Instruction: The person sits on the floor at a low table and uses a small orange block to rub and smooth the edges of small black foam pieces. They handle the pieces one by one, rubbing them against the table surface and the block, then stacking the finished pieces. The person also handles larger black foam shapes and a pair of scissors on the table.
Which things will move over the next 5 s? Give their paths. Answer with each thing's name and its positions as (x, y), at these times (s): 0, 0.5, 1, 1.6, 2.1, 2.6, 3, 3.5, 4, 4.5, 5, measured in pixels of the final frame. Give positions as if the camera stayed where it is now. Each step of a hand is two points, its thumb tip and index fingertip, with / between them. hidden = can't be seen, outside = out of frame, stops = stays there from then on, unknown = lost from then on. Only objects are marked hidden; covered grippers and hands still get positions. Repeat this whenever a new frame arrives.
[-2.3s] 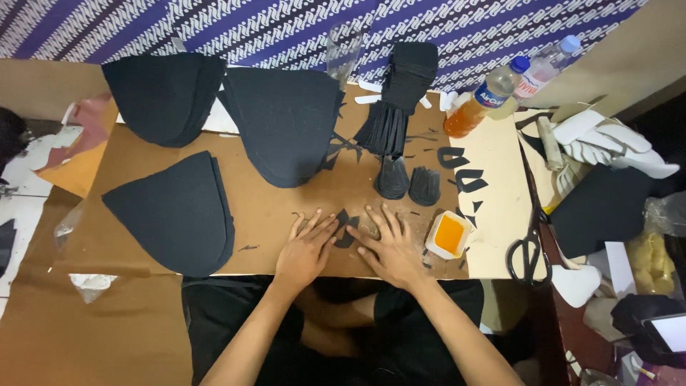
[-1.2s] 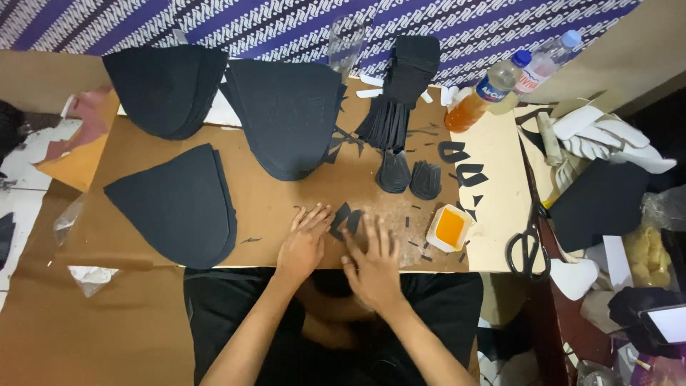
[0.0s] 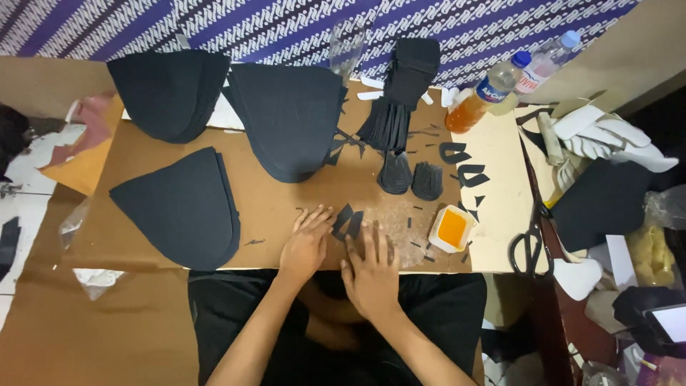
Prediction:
right hand: (344, 258)/(345, 239) (357, 231)/(362, 214) (440, 232)/(454, 226) (461, 246)/(462, 245) (363, 233)/(353, 215) (351, 226)/(348, 209) (353, 227)/(349, 207) (348, 234)/(339, 215) (346, 233)/(339, 212) (347, 229)/(343, 208) (337, 247)/(336, 223)

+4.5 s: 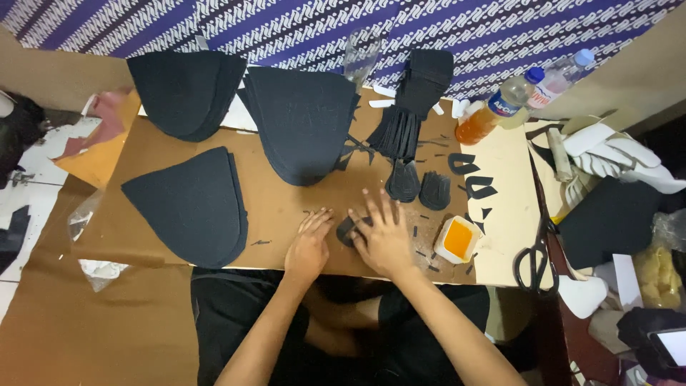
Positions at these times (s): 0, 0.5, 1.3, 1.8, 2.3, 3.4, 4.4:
right hand: (353, 234)/(349, 214) (342, 252)/(342, 228) (415, 240)/(425, 231) (448, 245)/(455, 241) (464, 265)/(461, 259) (343, 243)/(348, 221) (354, 260)/(347, 244)

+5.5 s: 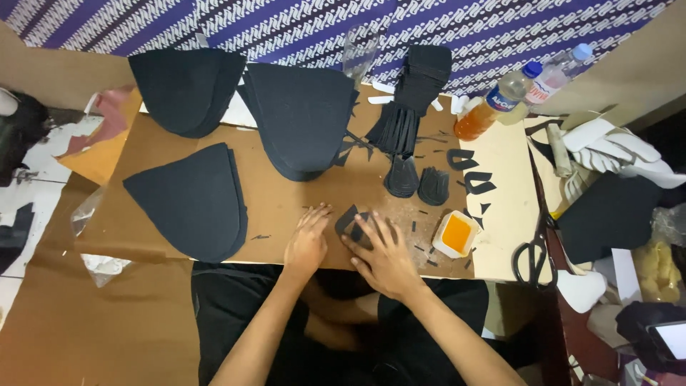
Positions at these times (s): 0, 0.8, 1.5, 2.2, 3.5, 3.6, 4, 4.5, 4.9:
left hand: (319, 229)/(331, 219) (319, 230)/(333, 217) (320, 230)/(331, 217) (318, 230)/(332, 218) (319, 231)/(333, 217) (319, 230)/(334, 217) (322, 228)/(334, 215) (318, 239)/(328, 234) (327, 234)/(335, 233)
right hand: (349, 259)/(340, 239) (341, 248)/(338, 229) (334, 248)/(335, 226) (361, 236)/(363, 214) (355, 257)/(360, 238) (360, 250)/(364, 230) (366, 258)/(371, 251) (395, 266)/(412, 239) (392, 269)/(412, 247)

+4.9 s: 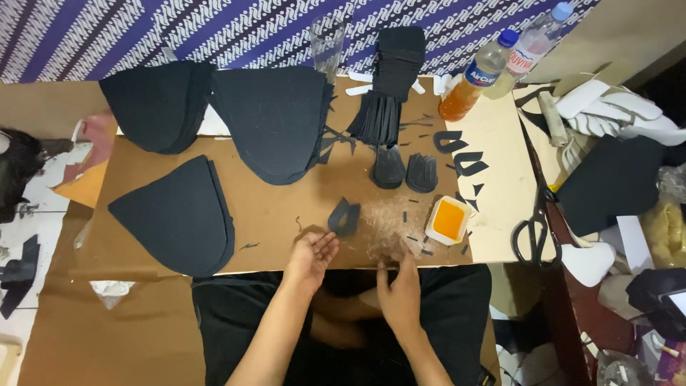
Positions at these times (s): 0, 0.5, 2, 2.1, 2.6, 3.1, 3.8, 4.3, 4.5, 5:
small black U-shaped foam piece: (344, 219) (347, 218) (394, 232) (400, 230) (503, 173) (495, 188) (479, 184) (486, 186) stops
left hand: (316, 236)/(325, 233) (333, 227)/(332, 223) (379, 248)/(377, 243) (377, 247)/(381, 238) (332, 228)/(333, 232) (316, 221)/(336, 231) (317, 222)/(335, 232) (316, 223)/(332, 231) (325, 227)/(325, 231) (311, 219)/(330, 230)
right hand: (382, 265)/(401, 240) (381, 266)/(399, 241) (416, 249)/(429, 227) (423, 244)/(434, 222) (510, 181)/(532, 177) (504, 204)/(528, 192) (478, 192)/(489, 171) (489, 181)/(497, 164) (437, 204)/(432, 197) (378, 190)/(381, 159)

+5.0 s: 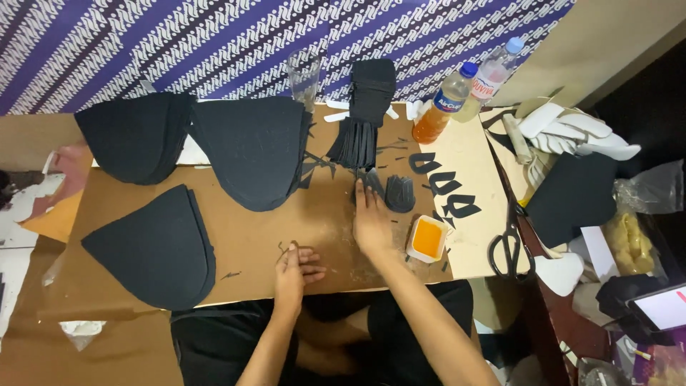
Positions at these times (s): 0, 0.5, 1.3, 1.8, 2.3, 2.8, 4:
small black U-shaped foam piece: hidden hidden (395, 187) (340, 230) (324, 246) stops
left hand: (293, 244)/(313, 254) (294, 244)/(314, 253) (296, 246)/(314, 254) (338, 238)/(345, 241) (318, 254)/(309, 262) (348, 274)/(332, 242) (334, 256)/(334, 236)
right hand: (359, 212)/(361, 182) (395, 198)/(397, 178) (393, 200)/(398, 183) (356, 241)/(371, 235) (339, 258)/(356, 234) (412, 254)/(430, 242) (424, 271)/(430, 259)

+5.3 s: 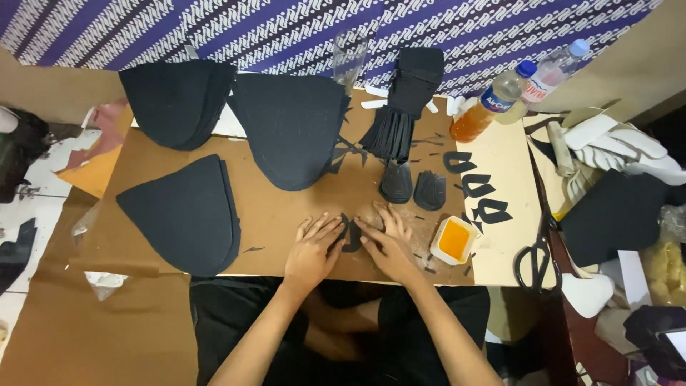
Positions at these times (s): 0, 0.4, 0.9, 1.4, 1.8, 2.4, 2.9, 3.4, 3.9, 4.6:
right hand: (361, 236)/(352, 220) (362, 238)/(355, 222) (368, 232)/(355, 214) (371, 240)/(355, 227) (372, 241)/(354, 226) (372, 266)/(356, 250) (366, 241)/(352, 223) (371, 255)/(354, 241) (372, 255)/(355, 241) (369, 248)/(358, 232)

